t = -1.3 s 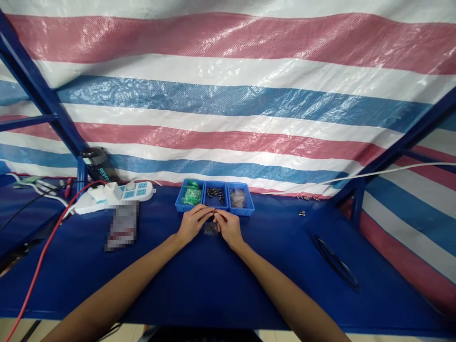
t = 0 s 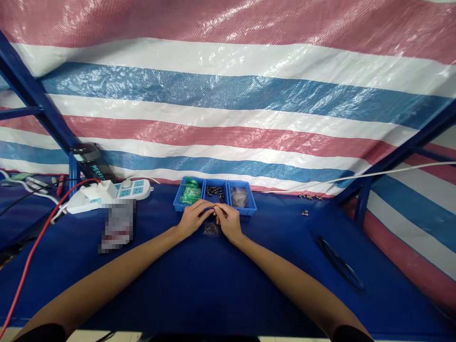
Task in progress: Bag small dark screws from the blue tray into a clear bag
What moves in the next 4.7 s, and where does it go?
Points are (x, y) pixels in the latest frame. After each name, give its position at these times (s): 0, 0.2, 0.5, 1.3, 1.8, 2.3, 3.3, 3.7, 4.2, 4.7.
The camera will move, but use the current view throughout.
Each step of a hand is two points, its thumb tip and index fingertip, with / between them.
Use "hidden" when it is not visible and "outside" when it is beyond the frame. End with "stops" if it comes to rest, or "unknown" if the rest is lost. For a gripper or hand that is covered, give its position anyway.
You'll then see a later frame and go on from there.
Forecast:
left hand: (212, 210)/(215, 205) (212, 210)/(215, 207) (211, 209)/(213, 207) (212, 210)/(214, 208) (210, 209)/(213, 208) (209, 209)/(210, 204) (204, 207)/(206, 203) (203, 207)/(205, 203) (203, 207)/(206, 204) (212, 212)/(215, 212)
right hand: (216, 207)/(212, 206) (216, 207)/(212, 207) (217, 206)/(213, 215) (216, 207)/(213, 215) (216, 208)/(213, 215) (213, 213)/(210, 212) (224, 200)/(222, 205) (210, 223)/(213, 219) (208, 222)/(212, 223) (218, 211)/(216, 210)

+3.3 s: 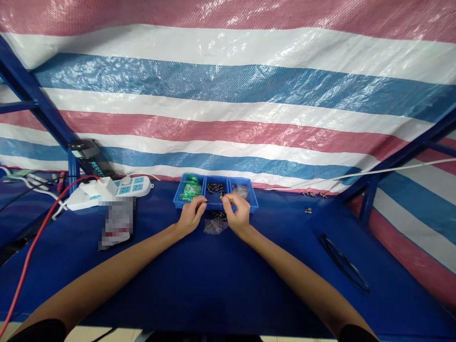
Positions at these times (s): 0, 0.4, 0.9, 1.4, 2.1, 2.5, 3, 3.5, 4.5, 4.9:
left hand: (204, 205)/(206, 200) (203, 204)/(205, 200) (203, 204)/(206, 201) (212, 210)/(216, 209) (210, 207)/(214, 204) (209, 207)/(213, 205) (209, 207)/(214, 204) (209, 207)/(214, 204) (211, 210)/(213, 207) (212, 211)/(215, 208)
right hand: (225, 198)/(222, 202) (210, 220)/(213, 216) (208, 219)/(212, 220) (218, 208)/(216, 207) (216, 207)/(217, 212) (216, 208)/(218, 215) stops

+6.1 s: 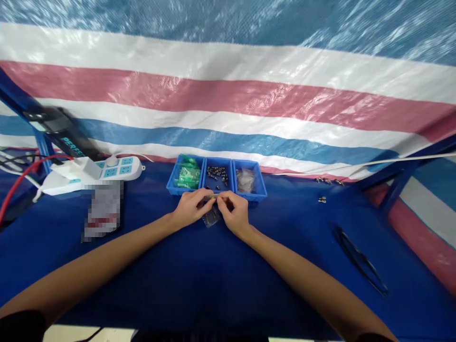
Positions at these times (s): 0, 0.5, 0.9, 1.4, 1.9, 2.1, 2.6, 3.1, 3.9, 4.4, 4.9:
left hand: (214, 201)/(214, 196) (212, 201)/(211, 203) (213, 201)/(210, 205) (212, 202)/(213, 199) (212, 202)/(211, 203) (213, 202)/(211, 204) (209, 199)/(211, 195) (209, 199)/(210, 196) (210, 202)/(213, 196) (202, 195)/(203, 196) (206, 199)/(208, 195)
right hand: (218, 200)/(217, 204) (220, 199)/(217, 203) (220, 200)/(216, 203) (219, 200)/(216, 203) (217, 201)/(215, 205) (218, 201)/(215, 204) (218, 200)/(215, 203) (217, 200)/(213, 199) (218, 200)/(215, 198) (220, 200)/(218, 191) (249, 173)/(247, 178)

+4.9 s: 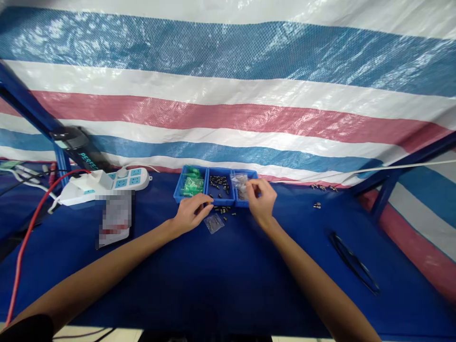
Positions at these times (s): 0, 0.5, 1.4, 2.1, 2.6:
left hand: (211, 206)/(213, 202) (216, 217)/(219, 214) (214, 212)/(217, 210) (213, 205)/(212, 206) (213, 206)/(212, 212)
right hand: (249, 182)/(247, 186) (233, 212)/(230, 208) (232, 214)/(229, 213) (223, 207)/(218, 199) (221, 206)/(219, 206)

